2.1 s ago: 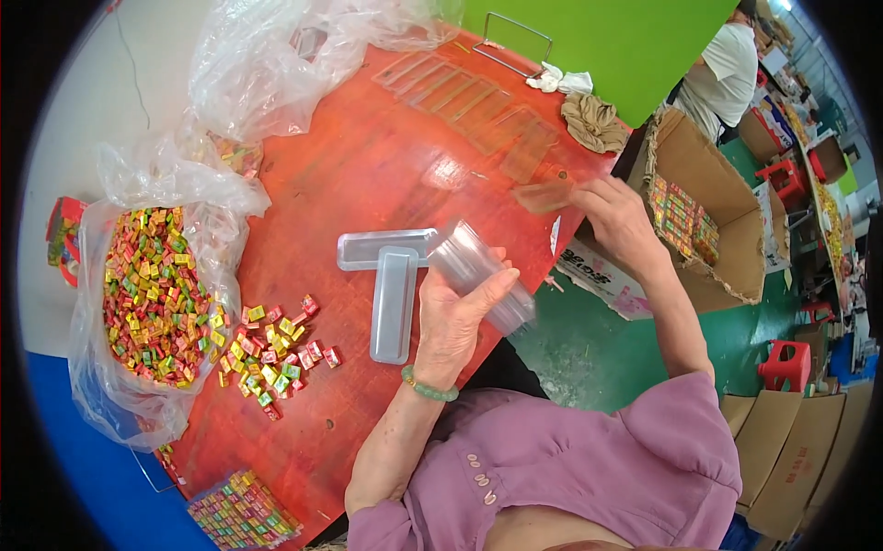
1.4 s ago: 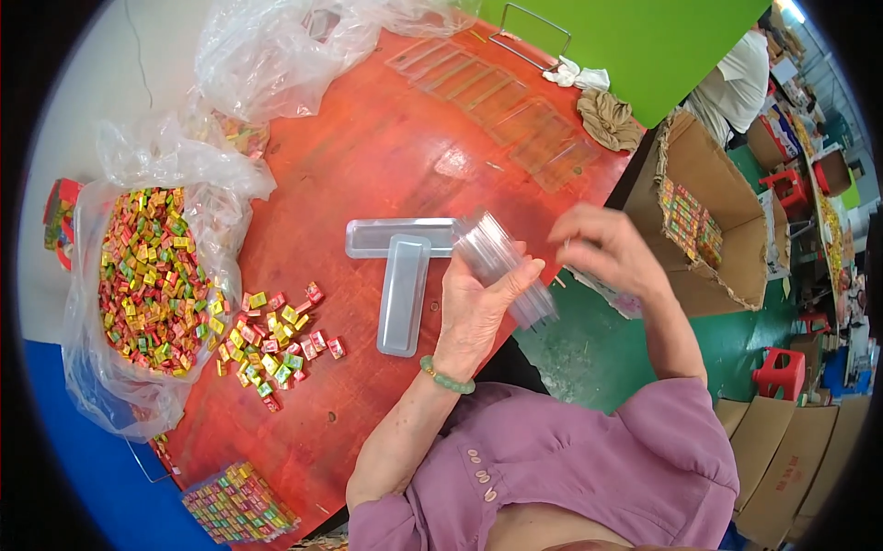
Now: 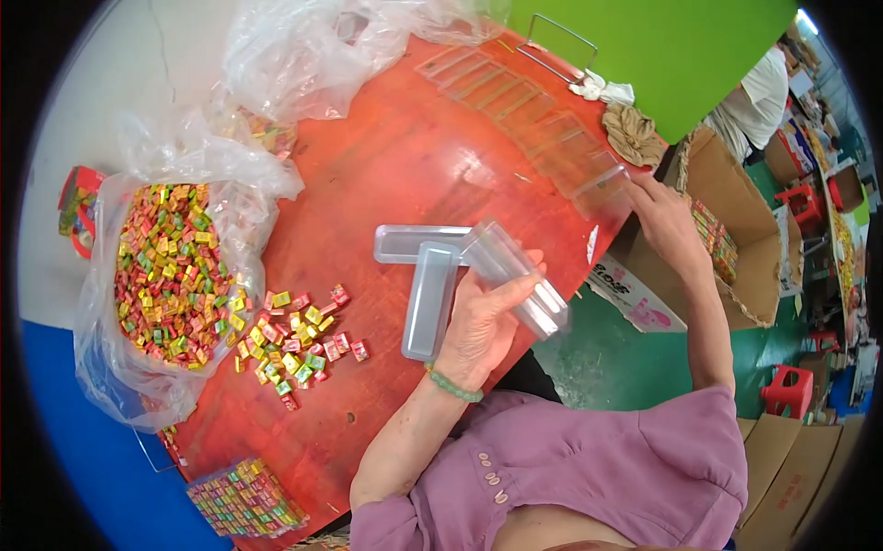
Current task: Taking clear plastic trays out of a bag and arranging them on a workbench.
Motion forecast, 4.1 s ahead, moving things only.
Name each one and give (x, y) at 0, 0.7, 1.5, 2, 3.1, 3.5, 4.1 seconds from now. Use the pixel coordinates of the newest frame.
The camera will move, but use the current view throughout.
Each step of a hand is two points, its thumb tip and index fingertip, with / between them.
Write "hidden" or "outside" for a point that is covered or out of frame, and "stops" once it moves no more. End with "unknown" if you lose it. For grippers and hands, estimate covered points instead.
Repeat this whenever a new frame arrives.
stack of clear plastic trays: (515, 280) (426, 236) (383, 216) (383, 217) (390, 219) (393, 210) (409, 212)
left hand: (530, 281)/(518, 241) (449, 233)/(429, 203) (390, 203)/(375, 194) (395, 202)/(381, 190) (394, 202)/(382, 193) (403, 195)/(388, 186) (428, 200)/(407, 186)
right hand: (636, 206)/(626, 187) (470, 239)/(465, 244) (412, 103)/(403, 100) (413, 212)/(406, 204) (443, 112)/(432, 109) (428, 209)/(421, 206) (446, 219)/(446, 221)

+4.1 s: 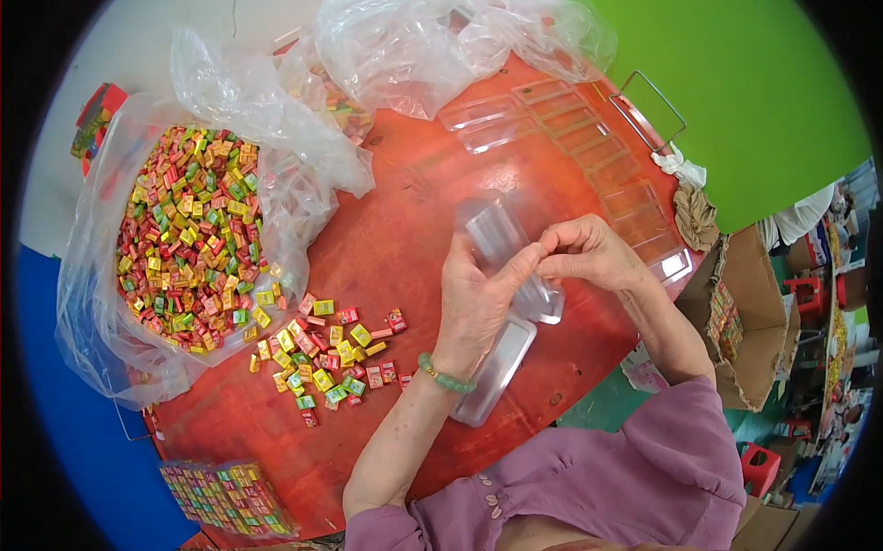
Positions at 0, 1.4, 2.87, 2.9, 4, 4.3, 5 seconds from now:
stack of clear plastic trays: (508, 255) (482, 262) (490, 288) (490, 288) (503, 308) (499, 308) (530, 321)
clear plastic tray: hidden hidden hidden hidden (539, 236) (535, 214) (550, 211)
left hand: (536, 251)/(509, 224) (501, 246)/(489, 218) (507, 268)/(487, 244) (506, 267)/(487, 245) (525, 285)/(511, 263) (514, 287)/(502, 266) (548, 316)/(530, 276)
right hand: (540, 271)/(537, 271) (562, 182)/(556, 175) (564, 213)/(562, 201) (562, 211)/(559, 200) (576, 267)/(578, 266) (577, 236)/(567, 228) (551, 352)/(546, 342)

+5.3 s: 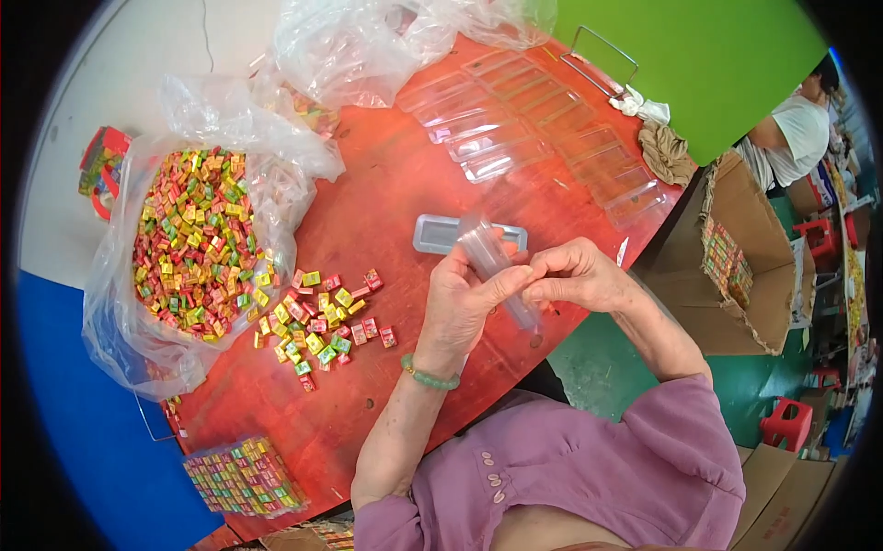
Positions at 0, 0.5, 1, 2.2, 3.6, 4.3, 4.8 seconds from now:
stack of clear plastic trays: (499, 273) (466, 249) (480, 260) (450, 317) (473, 303) (489, 310) (478, 306)
nested pile of translucent trays: (470, 238) (470, 238) (471, 254) (429, 347) stops
nested pile of translucent trays: (454, 323) (454, 323) (404, 316) (370, 373) stops
left hand: (516, 271)/(501, 232) (490, 241)/(467, 217) (496, 281)/(473, 253) (473, 335)/(441, 273) (488, 315)/(472, 275) (507, 330)/(485, 282) (490, 318)/(473, 278)
right hand: (530, 294)/(522, 292) (563, 206)/(552, 192) (547, 232)/(540, 211) (485, 362)/(487, 349) (572, 211)/(558, 195) (528, 342)/(529, 339) (590, 243)/(575, 229)

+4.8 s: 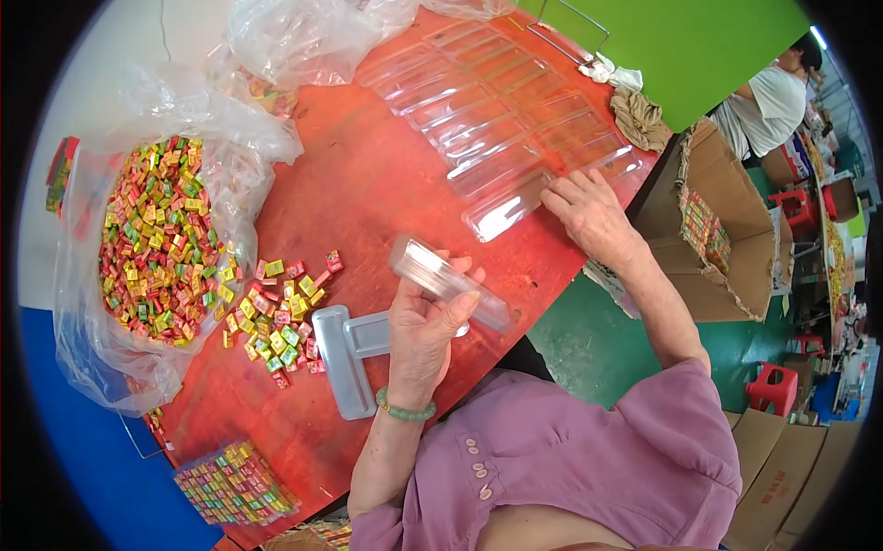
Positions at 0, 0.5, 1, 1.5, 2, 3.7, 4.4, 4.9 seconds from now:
stack of clear plastic trays: (451, 282) (458, 283) (470, 292) (455, 291) (468, 294) (441, 297) (462, 292) (458, 327)
clear plastic tray: (508, 209) (509, 187) stops
clear plastic tray: hidden hidden hidden (528, 228) (522, 205) stops
clear plastic tray: hidden hidden hidden hidden (464, 284) (540, 231) stops
clear plastic tray: hidden hidden hidden hidden hidden (516, 290) (567, 226) (557, 267)
left hand: (464, 295)/(444, 254) (474, 296)/(451, 250) (487, 310)/(464, 262) (477, 305)/(454, 261) (498, 314)/(469, 268) (464, 299)/(432, 256) (479, 292)/(450, 243) (486, 347)/(458, 287)
right hand: (565, 212)/(549, 198) (517, 303)/(510, 273) (526, 315)/(527, 312) (556, 257)/(564, 255) (510, 314)/(515, 312) (558, 309)/(550, 293) (613, 229)/(584, 204) (492, 367)/(487, 353)

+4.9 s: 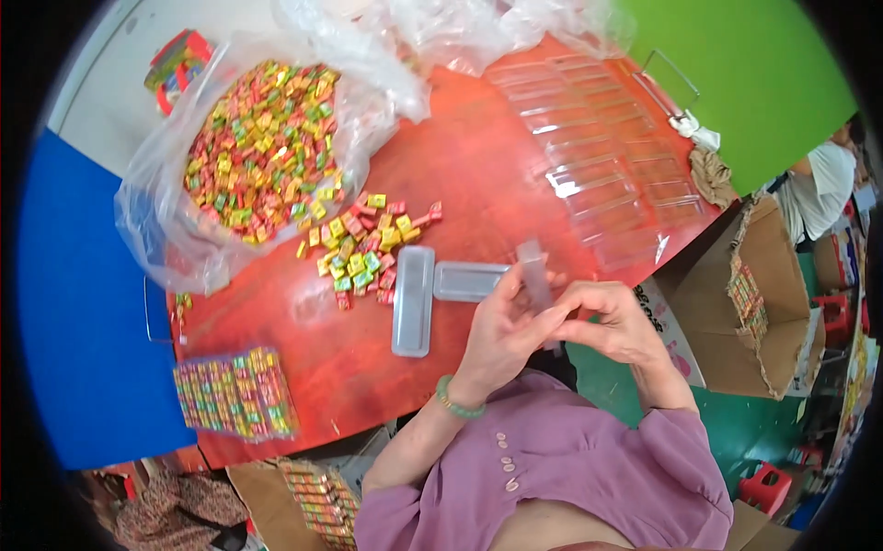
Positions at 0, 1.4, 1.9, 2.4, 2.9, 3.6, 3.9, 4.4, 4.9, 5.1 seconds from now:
stack of clear plastic trays: (538, 289) (344, 366) (310, 404) (310, 399) (354, 269) (454, 158) (444, 130) (403, 100) (405, 100) (424, 122)
clear plastic tray: hidden (490, 90) (465, 96) (460, 90) stops
clear plastic tray: hidden hidden hidden hidden hidden hidden (483, 109) (450, 109) (453, 99) (459, 98)
left hand: (557, 312)/(547, 256) (362, 384)/(339, 343) (317, 405)/(297, 381) (310, 401)/(289, 377) (378, 285)/(345, 241) (465, 159)/(463, 138) (459, 123)/(455, 112) (416, 90)/(415, 90) (419, 93)/(408, 92) (435, 106)/(426, 105)
right hand: (555, 334)/(554, 321) (521, 104)/(506, 92) (494, 100)/(488, 97) (490, 101)/(483, 94) (414, 302)/(407, 278) (477, 198)/(473, 203) (499, 132)/(497, 138) (484, 120)/(482, 117) (490, 106)/(484, 100) (481, 112)/(477, 106)

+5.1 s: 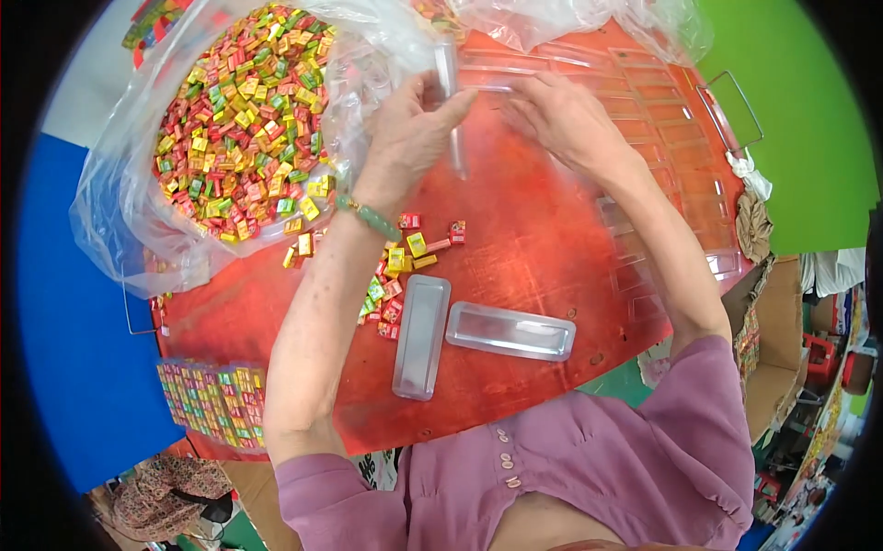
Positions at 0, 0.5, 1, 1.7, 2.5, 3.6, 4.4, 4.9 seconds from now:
stack of clear plastic trays: (451, 107) (504, 180) (455, 210) (476, 227) (443, 237) (455, 249) (475, 259) (464, 272)
left hand: (470, 92)/(457, 83) (516, 168)/(523, 146) (459, 205)/(458, 182) (474, 229)/(473, 198) (442, 239)/(440, 208) (460, 258)/(455, 225) (494, 278)/(483, 241) (479, 286)/(471, 247)
right hand: (526, 104)/(522, 93) (523, 207)/(517, 210) (537, 142)/(533, 135) (503, 280)/(496, 265) (543, 156)/(532, 149) (539, 199)/(540, 193) (508, 317)/(504, 301) (556, 238)/(559, 239)

